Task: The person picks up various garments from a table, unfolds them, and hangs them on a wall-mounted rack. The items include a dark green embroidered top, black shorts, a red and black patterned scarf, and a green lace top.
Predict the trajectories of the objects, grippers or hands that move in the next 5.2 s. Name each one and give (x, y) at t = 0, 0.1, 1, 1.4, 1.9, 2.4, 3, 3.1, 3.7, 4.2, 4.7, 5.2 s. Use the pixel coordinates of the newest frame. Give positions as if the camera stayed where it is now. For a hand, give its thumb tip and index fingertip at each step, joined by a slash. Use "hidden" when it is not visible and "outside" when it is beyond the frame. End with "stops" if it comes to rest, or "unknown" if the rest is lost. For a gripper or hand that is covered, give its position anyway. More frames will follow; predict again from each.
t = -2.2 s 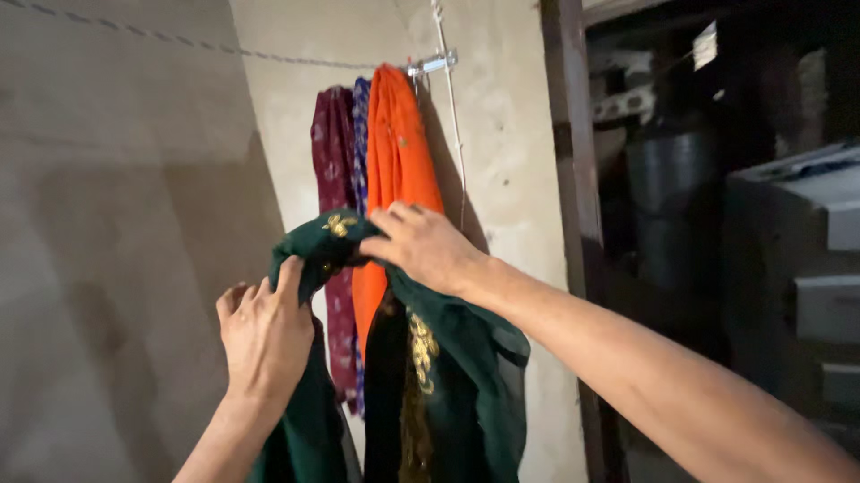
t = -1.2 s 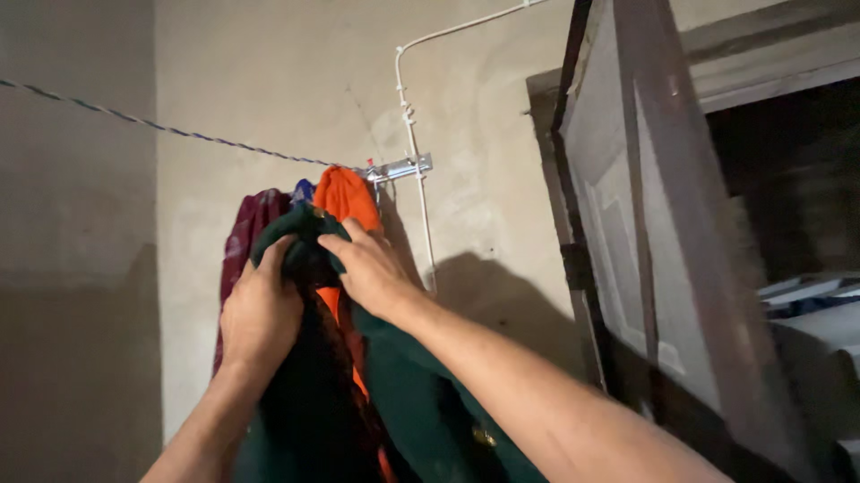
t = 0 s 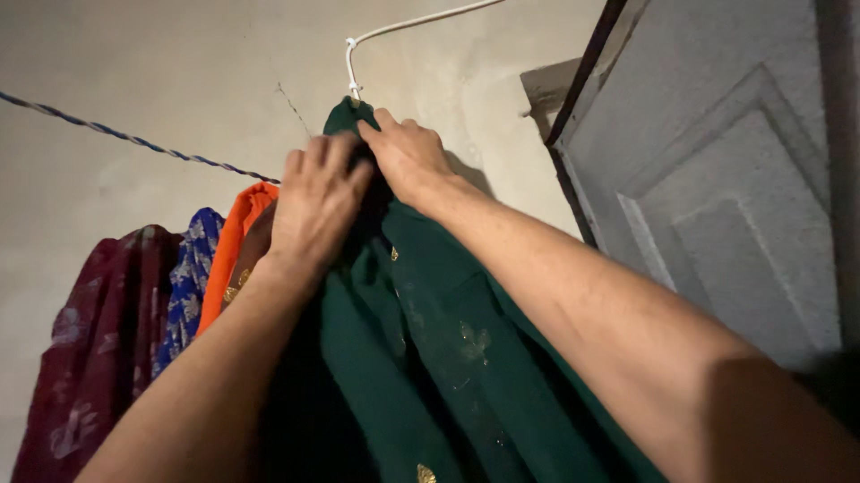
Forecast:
dark green embroidered top: (403, 329) (402, 329) (383, 337) (377, 343) (372, 354) (364, 358) (375, 384) (369, 386) (380, 425) (359, 430) (352, 453) outside
left hand: (350, 188)/(358, 165) (345, 205)/(353, 197) (340, 194)/(330, 160) (346, 202)/(338, 160) (333, 226)/(341, 198) (319, 204)/(321, 177) (353, 255)/(361, 197) (361, 282)/(363, 211) (276, 338)/(313, 307) outside/(242, 420) outside outside
right hand: (386, 154)/(360, 121) (390, 153)/(358, 127) (363, 181)/(363, 167) (362, 196)/(352, 154) (353, 200)/(337, 165) (353, 189)/(340, 169) (380, 219)/(377, 182) (374, 226)/(380, 194) (404, 275)/(398, 242) (475, 318)/(487, 285) (454, 420)/(453, 380) outside

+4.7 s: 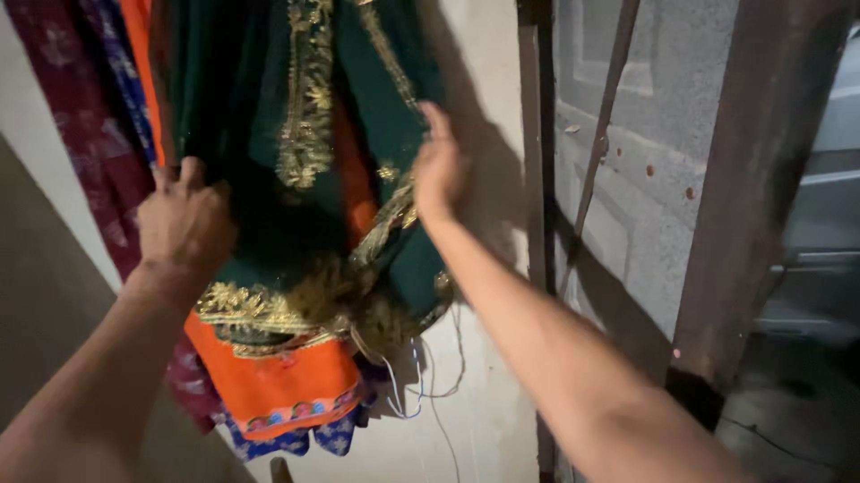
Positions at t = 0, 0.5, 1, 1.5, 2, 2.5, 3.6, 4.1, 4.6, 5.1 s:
dark green embroidered top: (309, 154) (332, 166) (379, 171) (425, 223) (425, 223) (425, 223) (425, 223) hidden hidden hidden
left hand: (223, 223)/(225, 199) (310, 263)/(318, 218) (356, 309)/(352, 246) (361, 387)/(328, 321) outside/(307, 460) outside unknown
right hand: (426, 141)/(420, 99) (428, 201)/(403, 182) (402, 299)/(373, 259) (372, 355)/(358, 311) outside/(317, 447) outside unknown

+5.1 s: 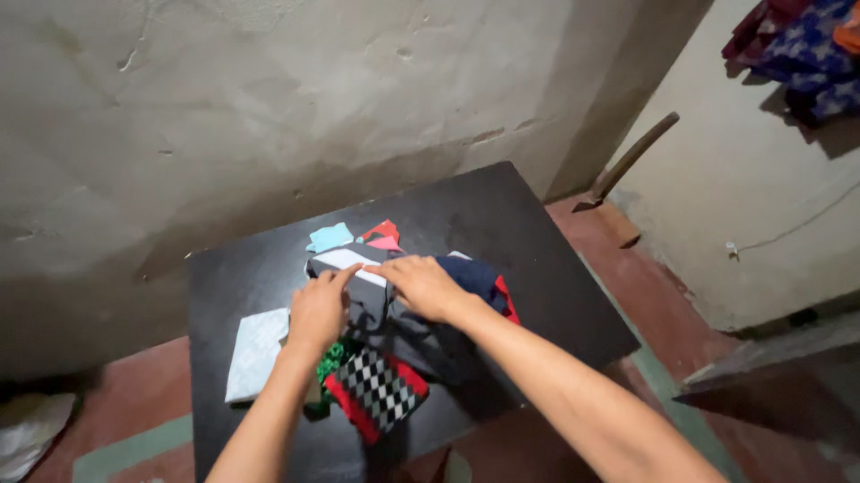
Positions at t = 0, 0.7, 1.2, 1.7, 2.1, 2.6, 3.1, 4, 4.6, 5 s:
black shorts with white stripes: (396, 315) (395, 302) (407, 246) (448, 203) (442, 230) (397, 223) (407, 254) (436, 243) (446, 279) (463, 254)
grey underwear with blue waistband: hidden hidden (415, 318) (415, 318) (415, 318) (415, 318) (415, 318) (415, 318) (429, 325) (437, 245)
maroon garment: hidden hidden (361, 306) (361, 306) (361, 306) (361, 306) hidden hidden (362, 318) (420, 312)
left hand: (344, 299)/(357, 264) (377, 301)/(376, 291) (373, 185)/(387, 177) (413, 250)/(392, 217) (412, 216)/(424, 217) (370, 187)/(385, 182) (402, 223)/(384, 174) (409, 231)/(407, 217) (405, 333)/(403, 308) (405, 270)/(397, 252)
right hand: (395, 294)/(366, 265) (414, 292)/(403, 290) (379, 189)/(385, 139) (470, 161)/(464, 142) (506, 155)/(482, 159) (448, 195)/(488, 176) (434, 216)/(421, 202) (453, 236)/(456, 244) (424, 368)/(439, 316) (451, 261)/(467, 244)

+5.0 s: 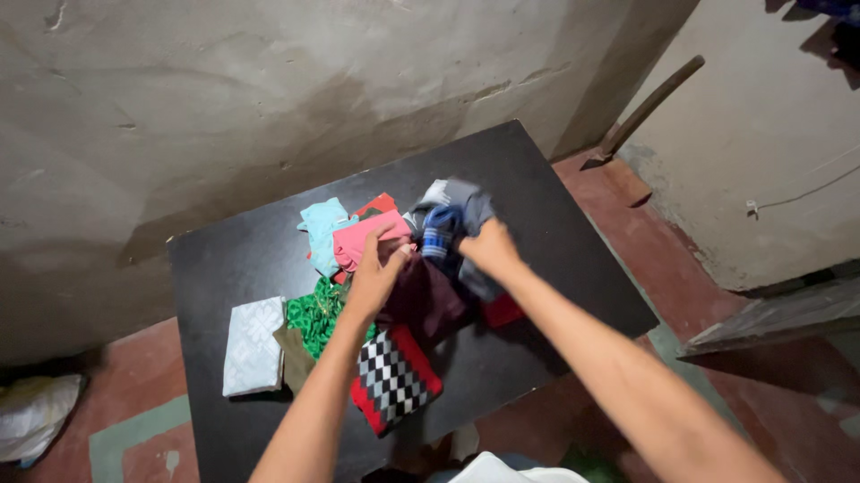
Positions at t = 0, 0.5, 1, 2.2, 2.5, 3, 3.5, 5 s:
black shorts with white stripes: (470, 228) (506, 161) (487, 215) (410, 254) (399, 245) (391, 258) (435, 244) (278, 296)
grey underwear with blue waistband: (441, 233) (458, 191) (451, 273) stops
maroon garment: (423, 298) (407, 294) (399, 292) hidden hidden hidden (368, 284) (368, 284)
left hand: (406, 252)/(396, 230) (405, 294)/(395, 286) (378, 251)/(369, 247) (376, 222)/(382, 210) (319, 216)/(335, 220) (303, 202)/(270, 164) (373, 199)/(376, 212) (142, 237)/(123, 226)
right hand: (457, 238)/(475, 217) (480, 194)/(496, 157) (487, 180)/(488, 191) (421, 163)/(385, 188) (456, 166)/(433, 170) (401, 165)/(376, 188) (446, 94)/(439, 133) (272, 243)/(253, 176)

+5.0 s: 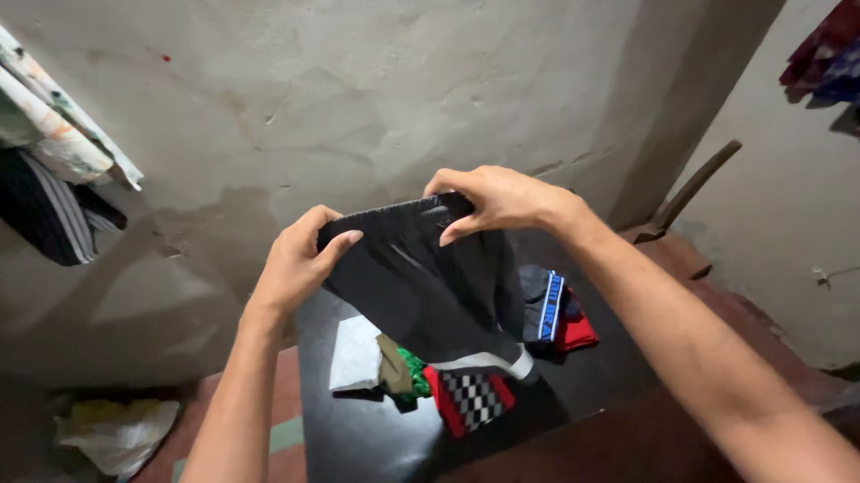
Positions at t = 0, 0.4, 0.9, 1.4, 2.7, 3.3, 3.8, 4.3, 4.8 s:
black shorts with white stripes: (427, 284) (336, 335) (335, 434) outside outside outside outside outside outside
left hand: (352, 238)/(338, 233) (249, 217)/(269, 217) (311, 335)/(320, 328) (172, 429)/(256, 417) outside outside outside outside outside
right hand: (442, 237)/(431, 199) (392, 246)/(376, 213) (295, 317)/(277, 260) (356, 427)/(319, 352) outside outside outside outside outside

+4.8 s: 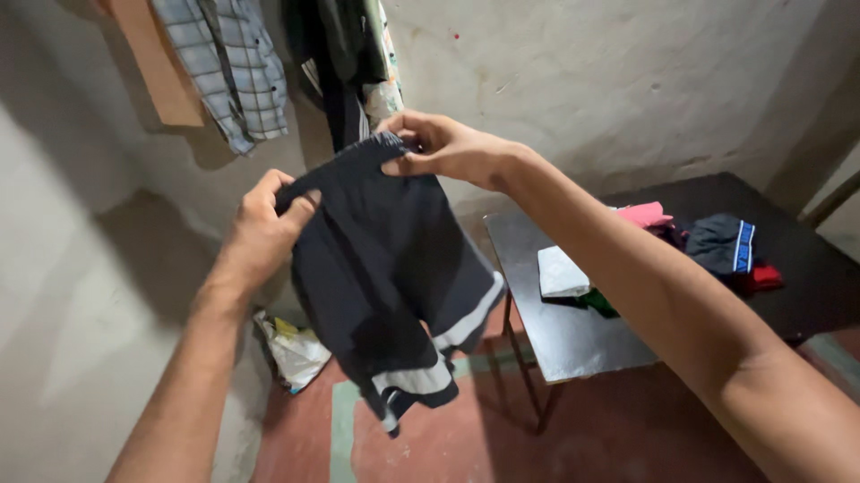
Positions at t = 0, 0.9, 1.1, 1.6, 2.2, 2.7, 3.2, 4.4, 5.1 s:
black shorts with white stripes: (383, 275) (309, 168) (271, 138) (214, 40) outside outside outside outside outside
left hand: (316, 193)/(301, 194) (212, 98)/(188, 79) (199, 81)/(177, 68) outside outside outside outside outside outside
right hand: (387, 170)/(370, 143) (283, 48)/(270, 23) (259, 29)/(247, 3) outside outside outside outside outside outside

